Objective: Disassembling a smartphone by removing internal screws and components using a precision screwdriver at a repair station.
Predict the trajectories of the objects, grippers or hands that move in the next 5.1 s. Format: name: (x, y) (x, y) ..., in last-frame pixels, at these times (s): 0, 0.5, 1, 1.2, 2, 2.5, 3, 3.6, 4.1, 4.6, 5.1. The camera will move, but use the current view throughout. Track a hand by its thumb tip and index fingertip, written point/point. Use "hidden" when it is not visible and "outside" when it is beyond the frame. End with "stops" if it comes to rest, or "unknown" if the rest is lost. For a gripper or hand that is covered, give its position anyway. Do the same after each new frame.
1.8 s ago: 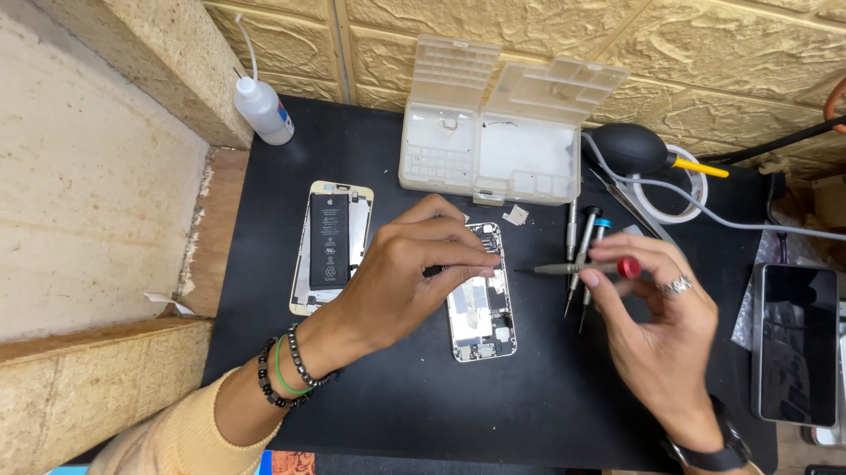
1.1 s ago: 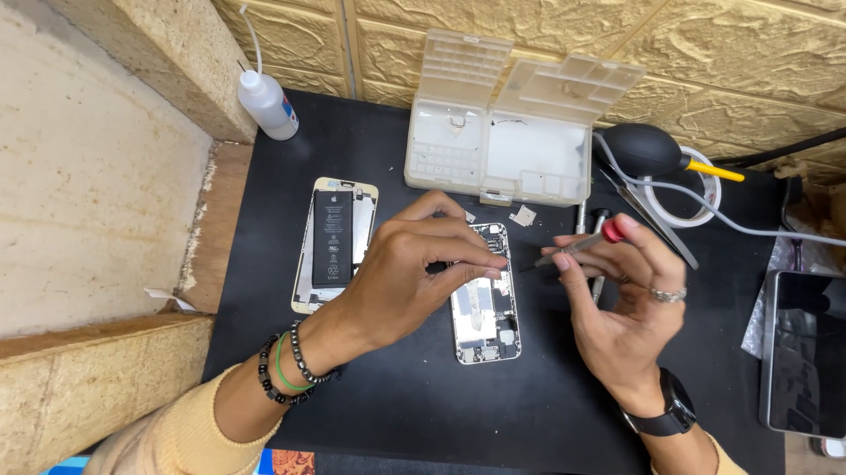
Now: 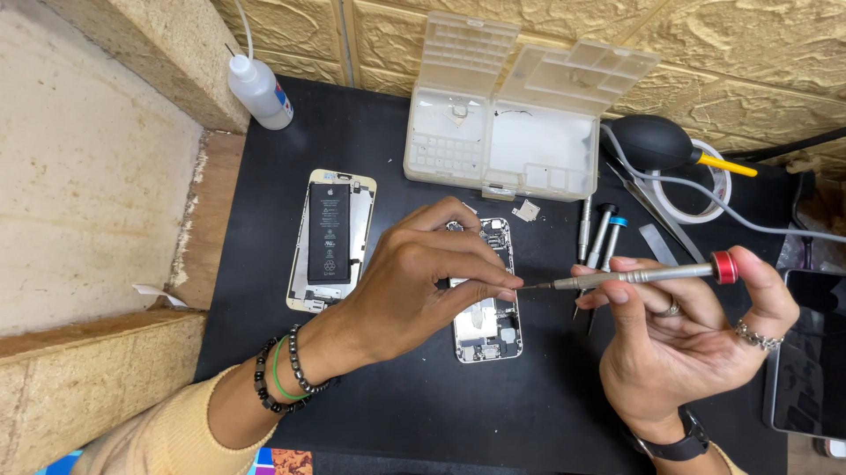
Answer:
silver precision screwdriver with red cap: (634, 276) (635, 277) (635, 278) (633, 278) (608, 214) (565, 194) (537, 200) (531, 200) (532, 200) (551, 196) (557, 195)
left hand: (514, 289)/(524, 284) (515, 289)/(523, 287) (514, 291)/(523, 280) (513, 292)/(524, 279) (433, 238)/(435, 245) (439, 239)/(426, 256) (440, 233)/(428, 258) (439, 235)/(428, 257) (438, 234)/(426, 261) (438, 238)/(427, 255) (436, 243)/(435, 249)
right hand: (614, 270)/(730, 262) (616, 271)/(732, 264) (613, 271)/(732, 271) (613, 270)/(732, 272) (597, 213)/(699, 196) (546, 201)/(628, 173) (520, 209)/(593, 177) (510, 210)/(587, 179) (512, 211)/(589, 180) (529, 202)/(613, 173) (535, 203)/(623, 173)

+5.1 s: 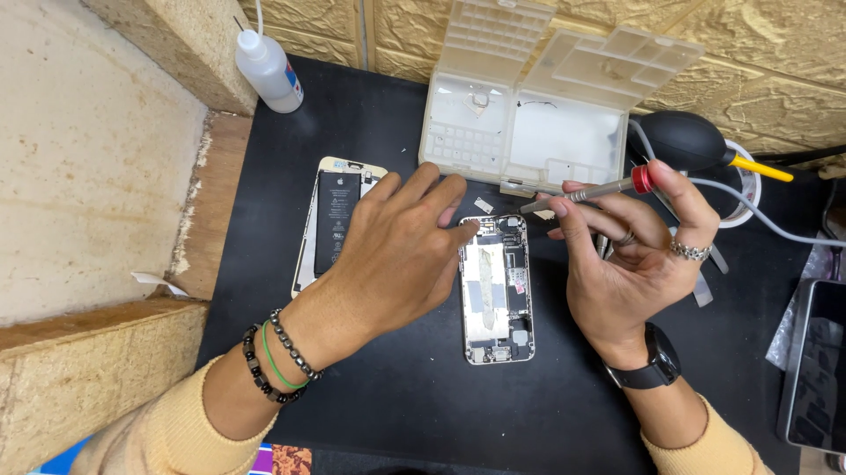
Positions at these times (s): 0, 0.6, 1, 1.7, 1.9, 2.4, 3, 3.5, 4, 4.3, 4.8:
silver precision screwdriver with red cap: (582, 194) (586, 194) (587, 194) (594, 189) (595, 189) (593, 190) (590, 191) (591, 193) (596, 196) (603, 196) (575, 295)
left hand: (449, 239)/(448, 246) (455, 261)/(460, 253) (456, 228)/(452, 233) (482, 222)/(466, 229) (481, 220)/(461, 233) (479, 230)/(462, 234) (455, 231)/(450, 248) (480, 237)/(464, 239) (499, 234)/(488, 231) (493, 224)/(480, 232) (465, 202)/(455, 209)
right hand: (556, 201)/(658, 174) (558, 201)/(660, 176) (560, 197)/(664, 173) (571, 190)/(674, 167) (570, 190)/(674, 168) (568, 192)/(671, 168) (566, 195)/(664, 171) (567, 198)/(666, 171) (575, 201)/(671, 169) (577, 199)/(681, 167) (558, 290)/(566, 236)

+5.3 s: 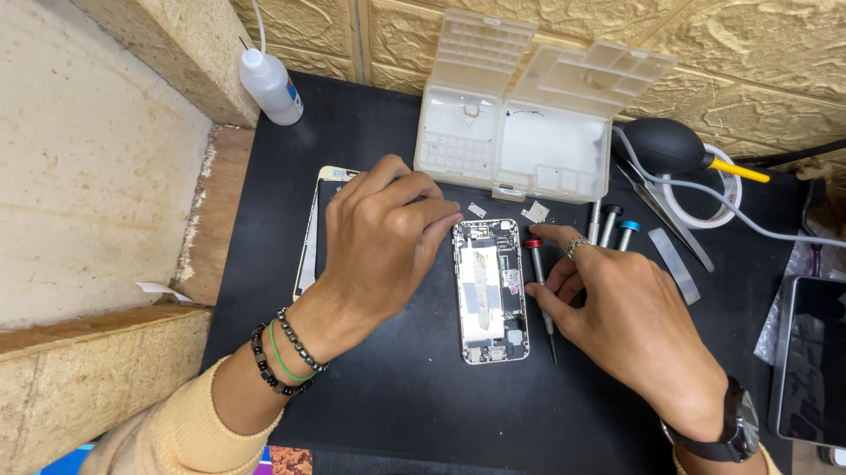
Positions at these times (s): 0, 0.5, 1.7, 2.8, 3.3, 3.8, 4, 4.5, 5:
left hand: (457, 209)/(446, 217) (456, 209)/(448, 216) (452, 212)/(448, 217) (461, 210)/(447, 218) (442, 177)/(442, 178) (448, 183)/(445, 189) stops
right hand: (533, 295)/(533, 229) (513, 245)/(519, 221) (483, 219)/(484, 212) (495, 212)/(491, 204) (480, 220)/(480, 216) (479, 218)/(470, 213) (476, 218)/(479, 214) stops

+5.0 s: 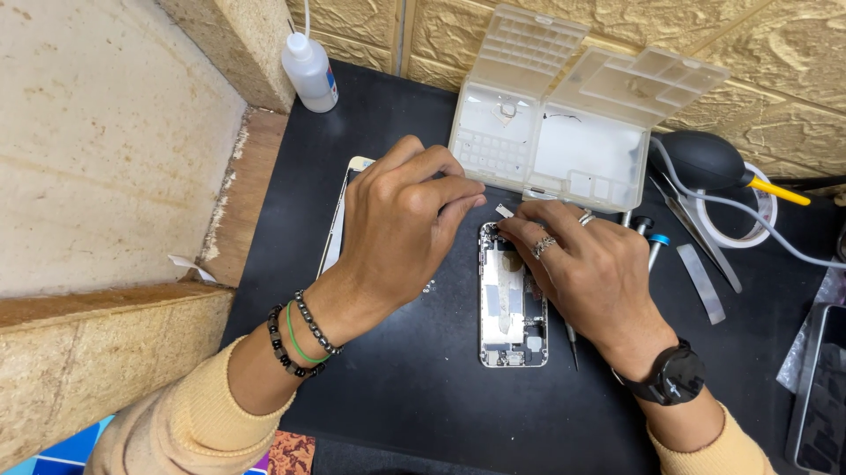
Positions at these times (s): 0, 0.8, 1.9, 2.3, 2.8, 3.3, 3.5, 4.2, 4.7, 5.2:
right hand: (511, 223)/(508, 221) (534, 224)/(506, 212) (504, 224)/(507, 224) (509, 233)/(506, 230) (494, 244)/(511, 227) (507, 223)/(516, 218) (505, 221)/(515, 217) (523, 213)/(516, 221) (505, 223)/(523, 218) (536, 225)/(508, 223)

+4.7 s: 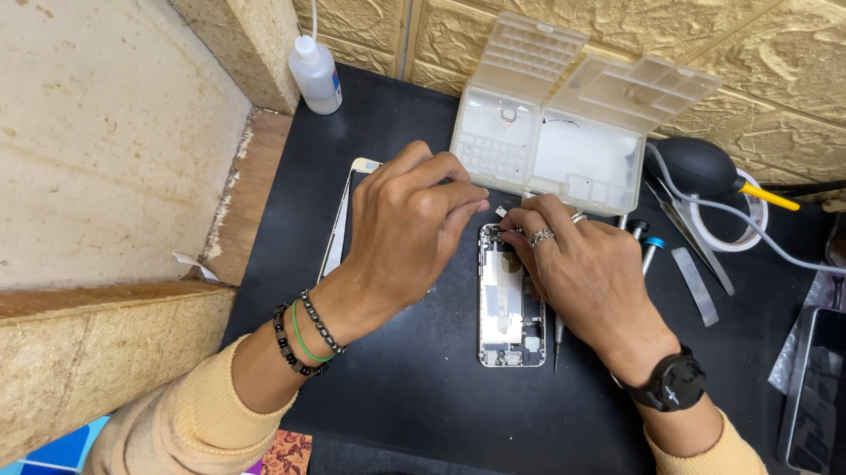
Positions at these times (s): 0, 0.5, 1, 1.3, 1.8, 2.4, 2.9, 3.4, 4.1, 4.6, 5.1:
silver precision screwdriver with red cap: (559, 325) (559, 325) (559, 325) (559, 325) (559, 325) (639, 284) (617, 225) (603, 227) stops
left hand: (487, 197)/(480, 202) (487, 198)/(481, 204) (486, 196)/(480, 202) (487, 198)/(481, 204) (482, 219)/(488, 228) (486, 225)/(492, 234) (484, 220)/(475, 244) (488, 219)/(476, 242) (488, 219)/(481, 241) (485, 220)/(478, 244) (491, 224)/(478, 244)
right hand: (505, 225)/(523, 220) (535, 227)/(508, 224) (527, 215)/(515, 220) (513, 218)/(518, 215) (546, 298)/(569, 247) (625, 278)/(639, 220) (598, 221)/(656, 212) (596, 227)/(654, 222) (597, 227)/(654, 226) stops

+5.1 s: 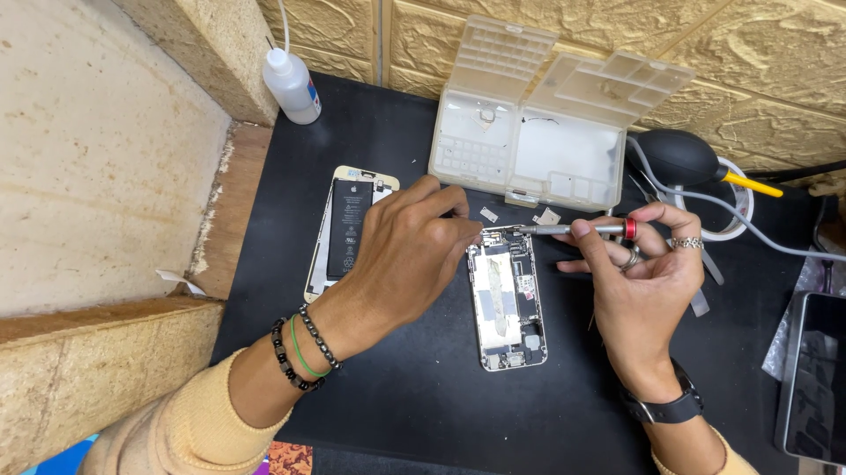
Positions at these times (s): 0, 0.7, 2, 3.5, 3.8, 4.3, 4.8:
silver precision screwdriver with red cap: (570, 230) (588, 226) (539, 234) (545, 233) (546, 233) (616, 233) (687, 242)
left hand: (473, 225)/(461, 246) (469, 222)/(478, 230) (463, 226)/(473, 234) (462, 225)/(474, 234) (466, 225)/(473, 235) (476, 230)/(491, 229) (520, 268)/(524, 254)
right hand: (583, 224)/(639, 223) (599, 220)/(659, 217) (541, 238)/(593, 234) (547, 234)/(599, 232) (550, 235)/(602, 230) (614, 220)/(666, 207) (674, 234)/(801, 225)

